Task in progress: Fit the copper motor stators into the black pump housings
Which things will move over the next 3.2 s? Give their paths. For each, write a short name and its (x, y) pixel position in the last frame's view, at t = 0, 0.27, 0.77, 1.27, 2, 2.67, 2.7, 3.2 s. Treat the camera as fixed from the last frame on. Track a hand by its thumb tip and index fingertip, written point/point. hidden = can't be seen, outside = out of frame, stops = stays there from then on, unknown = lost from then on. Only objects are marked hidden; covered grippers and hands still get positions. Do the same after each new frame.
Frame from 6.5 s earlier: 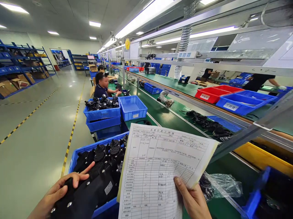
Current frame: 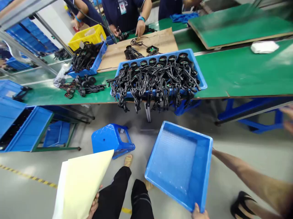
printed paper work form: hidden (83, 194) (110, 173) (140, 151) hidden outside outside outside
empty blue plastic bin: (179, 164) (180, 162) (180, 156) (181, 148) stops

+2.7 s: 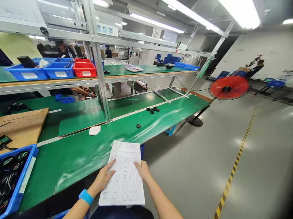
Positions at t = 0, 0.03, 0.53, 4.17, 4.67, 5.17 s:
printed paper work form: (124, 173) (124, 168) (128, 140) outside hidden hidden
left hand: (115, 169)/(115, 158) (115, 165)/(116, 155) (122, 136)/(119, 133) unknown
right hand: (133, 160)/(133, 162) (133, 155)/(133, 157) (138, 126)/(137, 123) unknown

